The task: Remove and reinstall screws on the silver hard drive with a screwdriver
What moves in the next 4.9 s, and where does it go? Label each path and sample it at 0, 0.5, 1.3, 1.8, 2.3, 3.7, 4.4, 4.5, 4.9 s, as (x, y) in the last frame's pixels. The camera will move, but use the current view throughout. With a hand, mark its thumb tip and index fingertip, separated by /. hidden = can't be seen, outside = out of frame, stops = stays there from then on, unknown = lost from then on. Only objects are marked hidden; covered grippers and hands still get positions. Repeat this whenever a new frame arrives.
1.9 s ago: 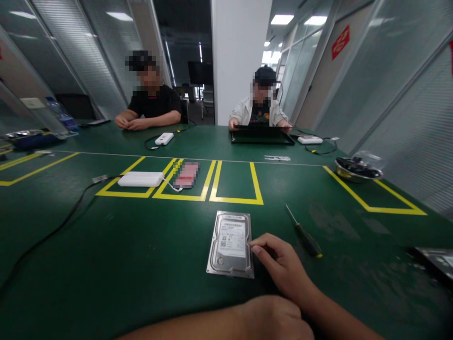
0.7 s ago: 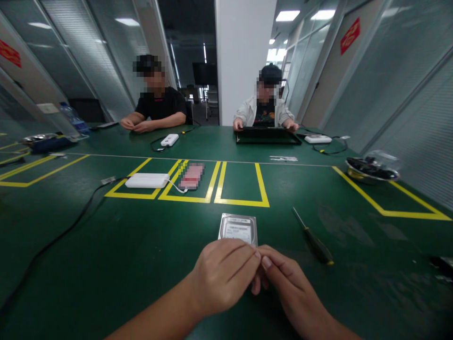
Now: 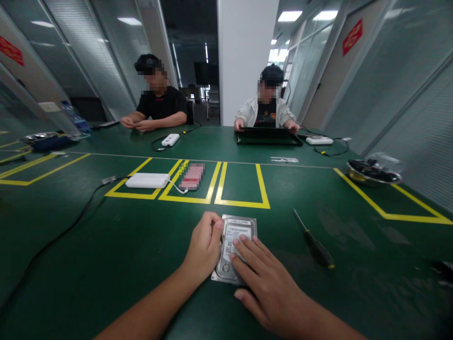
silver hard drive: (236, 248) (239, 250) (241, 254) stops
left hand: (220, 220)/(222, 227) (223, 218)/(229, 219) stops
right hand: (240, 291)/(230, 260) (237, 293)/(231, 261) (247, 295)/(234, 266) (262, 295)/(237, 269) stops

